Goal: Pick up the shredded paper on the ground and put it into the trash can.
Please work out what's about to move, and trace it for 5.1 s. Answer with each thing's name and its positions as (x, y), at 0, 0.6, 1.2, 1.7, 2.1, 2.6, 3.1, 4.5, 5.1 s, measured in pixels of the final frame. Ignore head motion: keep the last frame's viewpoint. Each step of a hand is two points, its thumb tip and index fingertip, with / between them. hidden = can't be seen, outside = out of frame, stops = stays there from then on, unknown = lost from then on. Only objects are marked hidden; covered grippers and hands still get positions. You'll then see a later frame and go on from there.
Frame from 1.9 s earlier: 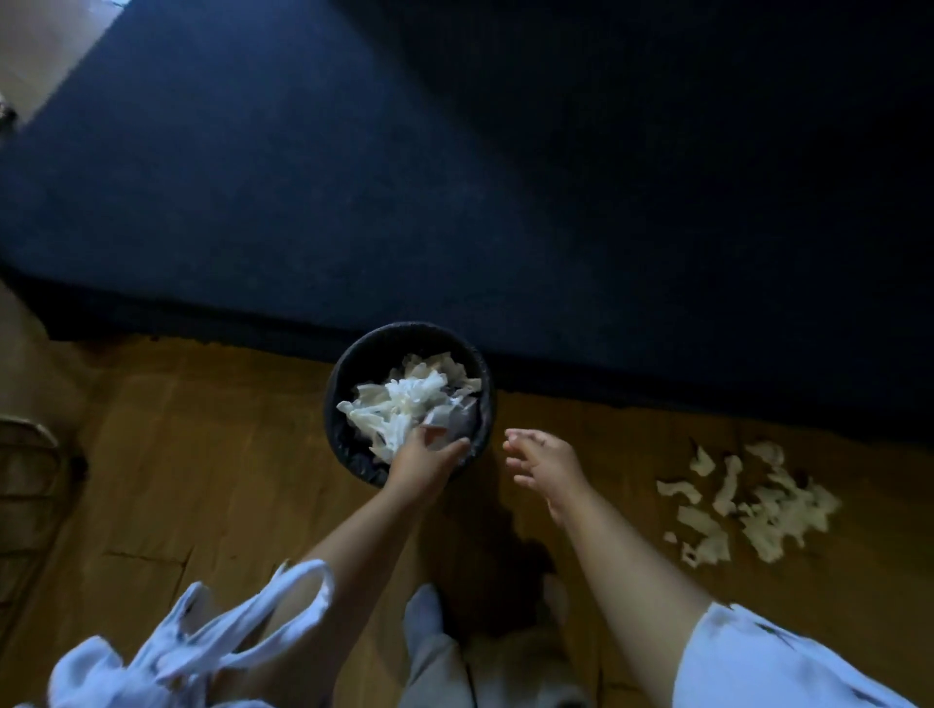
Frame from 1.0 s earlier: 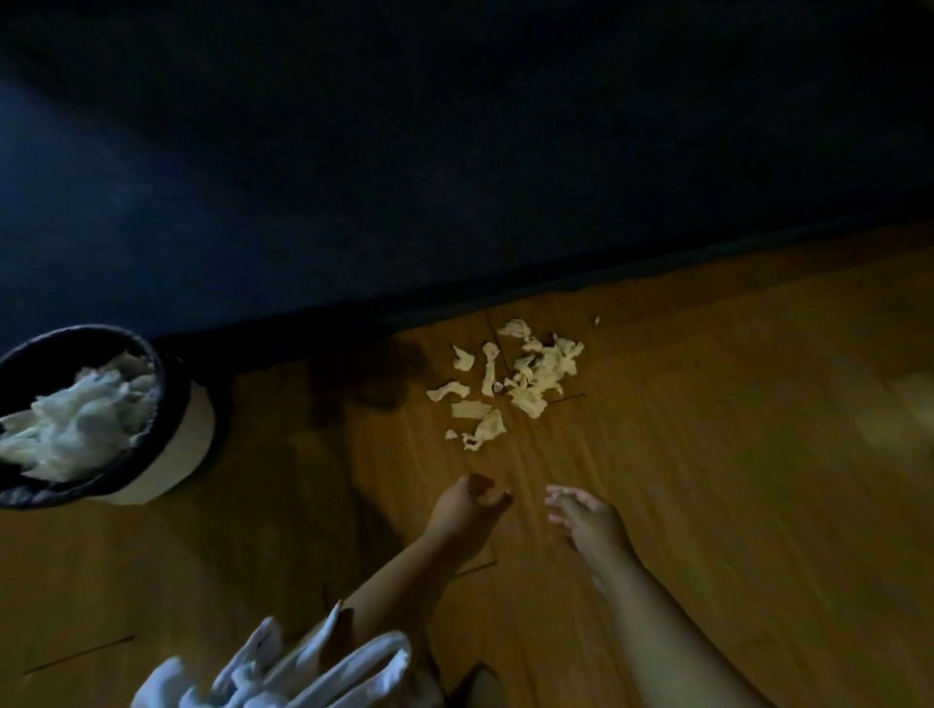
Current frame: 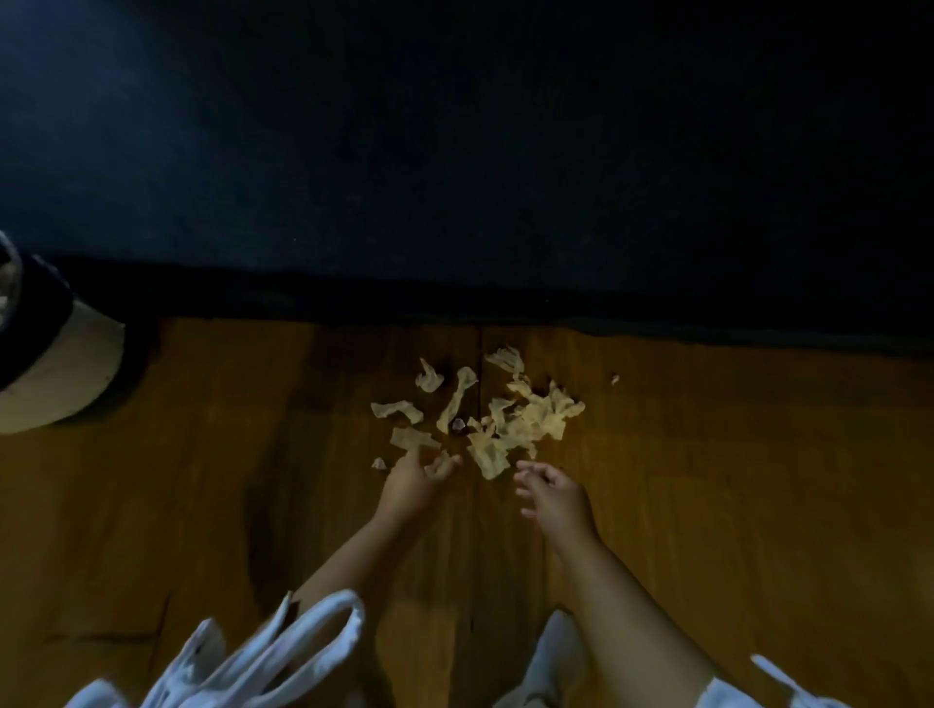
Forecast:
small bunch of torn white tissue: (417, 442) (417, 442) (442, 466) (447, 446) (485, 428) (470, 421) (414, 451) (371, 413) (367, 414)
bunch of twisted tissue strips: (457, 397) (457, 397) (457, 397) (457, 397) (457, 397) (457, 397) (457, 397) (436, 377) (428, 396)
large crumpled tissue bunch: (539, 415) (539, 415) (539, 415) (544, 411) (564, 393) (559, 390) (543, 397) (529, 397) (529, 397)
left hand: (455, 459)/(440, 451) (450, 433)/(444, 418) (442, 478)/(448, 467) (444, 459)/(439, 449) (481, 442)/(474, 414) (469, 431)/(458, 415) (410, 461)/(406, 452) (372, 422)/(363, 415) (367, 422)/(360, 416)
right hand: (524, 469)/(516, 460) (494, 423)/(491, 416) (488, 463)/(486, 439) (532, 433)/(541, 416) (597, 391)/(602, 386) (596, 386)/(593, 380) (508, 423)/(511, 403) (428, 369)/(425, 355) (415, 425)/(408, 410)

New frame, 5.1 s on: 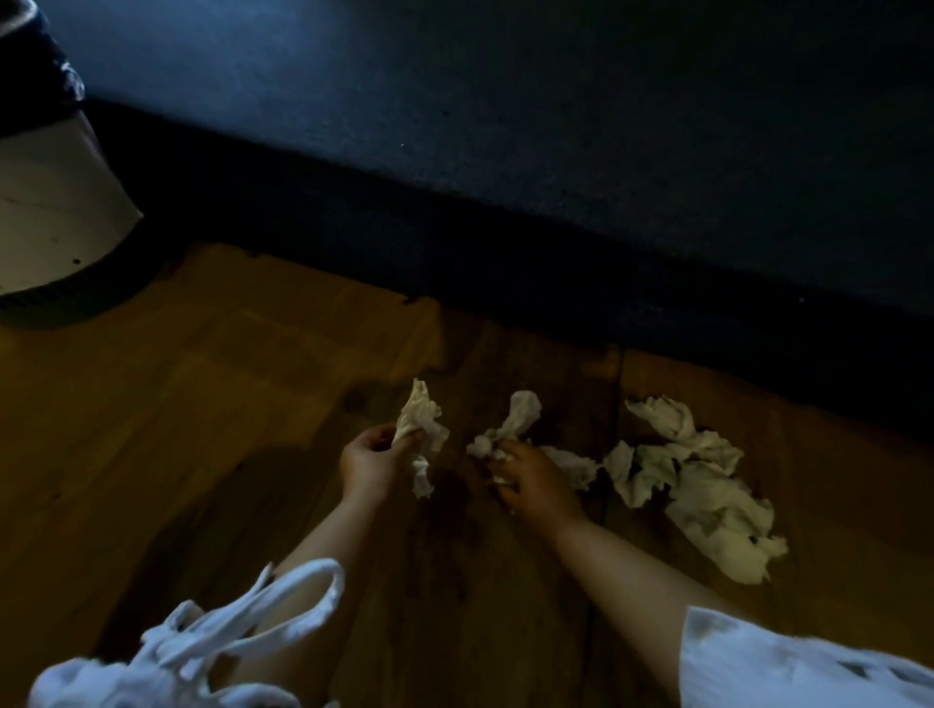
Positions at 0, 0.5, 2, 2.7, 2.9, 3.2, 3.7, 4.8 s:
small bunch of torn white tissue: (420, 425) (396, 424) outside outside outside hidden hidden hidden
bunch of twisted tissue strips: (518, 438) (518, 479) outside outside outside hidden hidden hidden
left hand: (417, 434)/(406, 426) (393, 432)/(386, 425) outside outside unknown
right hand: (490, 475)/(482, 448) (496, 444)/(502, 430) outside outside unknown

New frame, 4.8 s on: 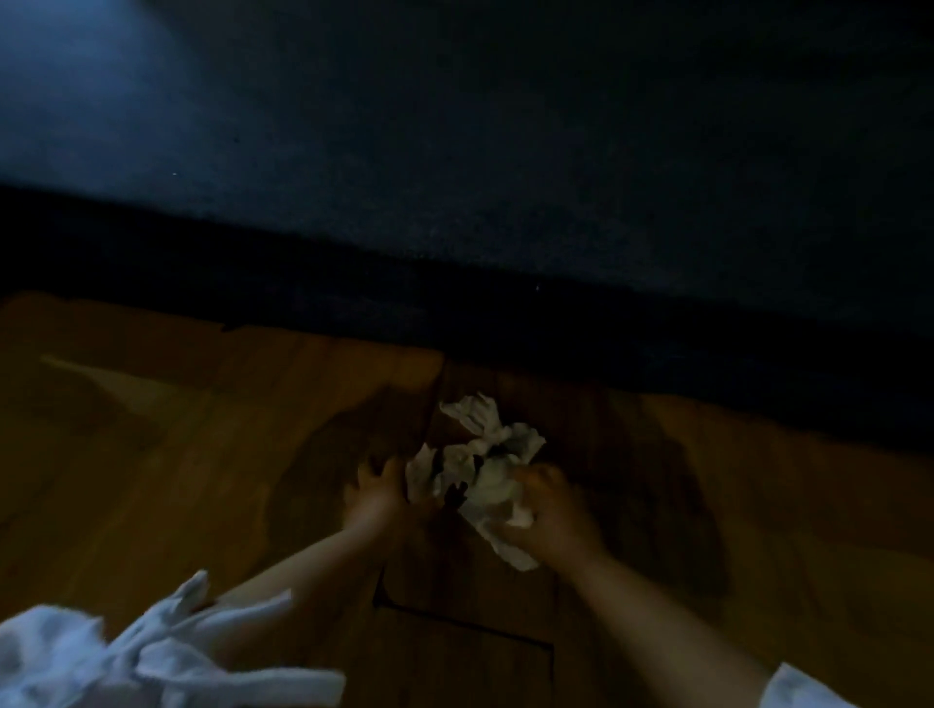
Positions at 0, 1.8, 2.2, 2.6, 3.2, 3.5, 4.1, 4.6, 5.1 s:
small crumpled tissue wad: (435, 470) (392, 494) (466, 519) (466, 552) (403, 511) (49, 399) hidden outside outside
large crumpled tissue bunch: (499, 482) (477, 469) (615, 526) (592, 576) (502, 488) (309, 390) hidden outside outside
left hand: (434, 494)/(400, 449) (392, 489)/(381, 458) (466, 511)/(458, 495) (468, 548)/(462, 530) (410, 499)/(405, 493) (24, 363)/(60, 375) unknown
right hand: (489, 514)/(503, 467) (484, 460)/(478, 453) (602, 502)/(597, 485) (585, 568)/(581, 559) (508, 461)/(511, 449) (298, 336)/(352, 339) unknown

